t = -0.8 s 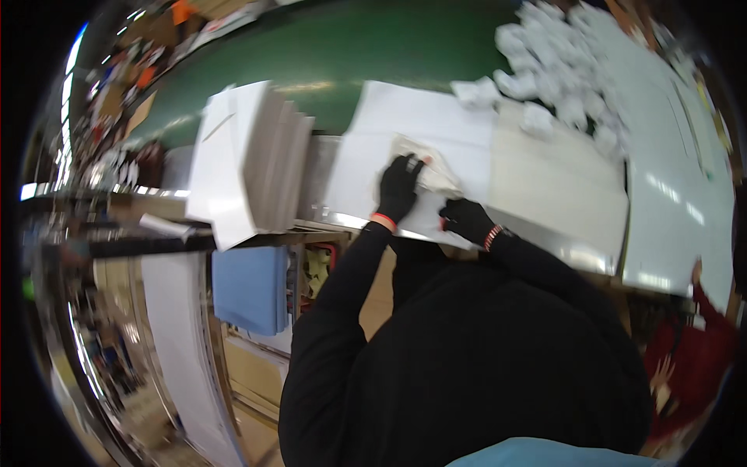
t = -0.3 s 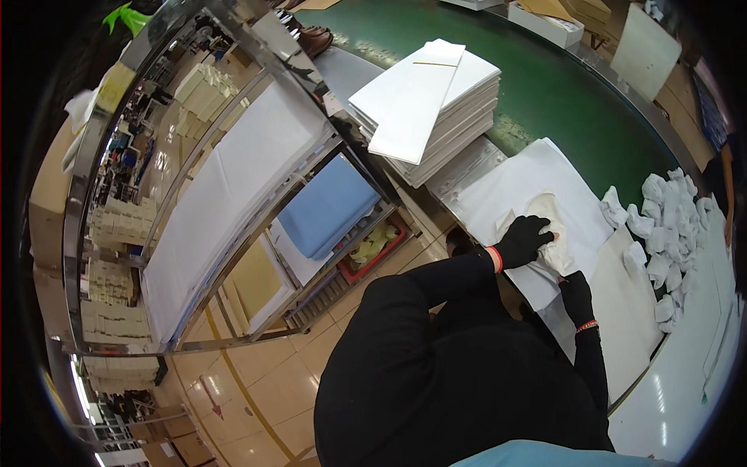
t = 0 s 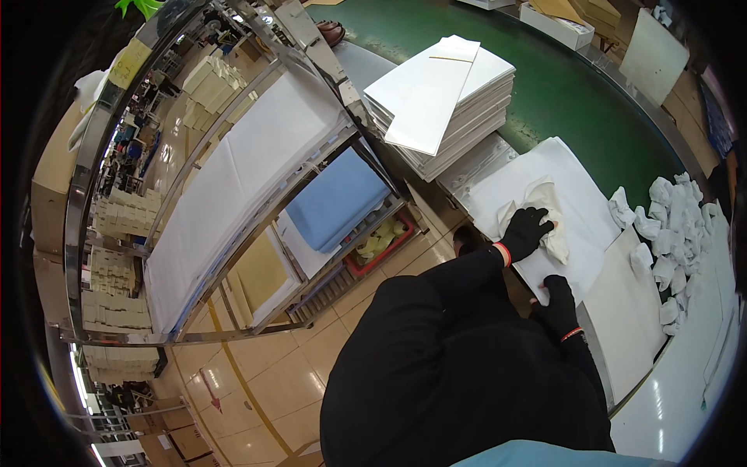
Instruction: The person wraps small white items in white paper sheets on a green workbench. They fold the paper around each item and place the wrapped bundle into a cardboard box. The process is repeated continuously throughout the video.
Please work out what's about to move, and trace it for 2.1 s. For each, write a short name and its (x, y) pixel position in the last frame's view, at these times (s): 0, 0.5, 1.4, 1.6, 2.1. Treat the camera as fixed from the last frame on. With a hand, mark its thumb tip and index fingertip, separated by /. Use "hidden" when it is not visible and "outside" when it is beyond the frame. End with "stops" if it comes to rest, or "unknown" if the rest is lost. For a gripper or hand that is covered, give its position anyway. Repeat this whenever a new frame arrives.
crumpled cream paper sheet: (545, 217) (524, 199) (571, 232) stops
left hand: (538, 236)/(556, 224) (525, 221)/(535, 204) (553, 255)/(565, 243) (553, 263)/(555, 251) (547, 248)/(551, 242)
right hand: (540, 301)/(549, 286) (544, 295)/(551, 288) (560, 282)/(561, 276) (556, 284)/(559, 277) (548, 282)/(551, 277)

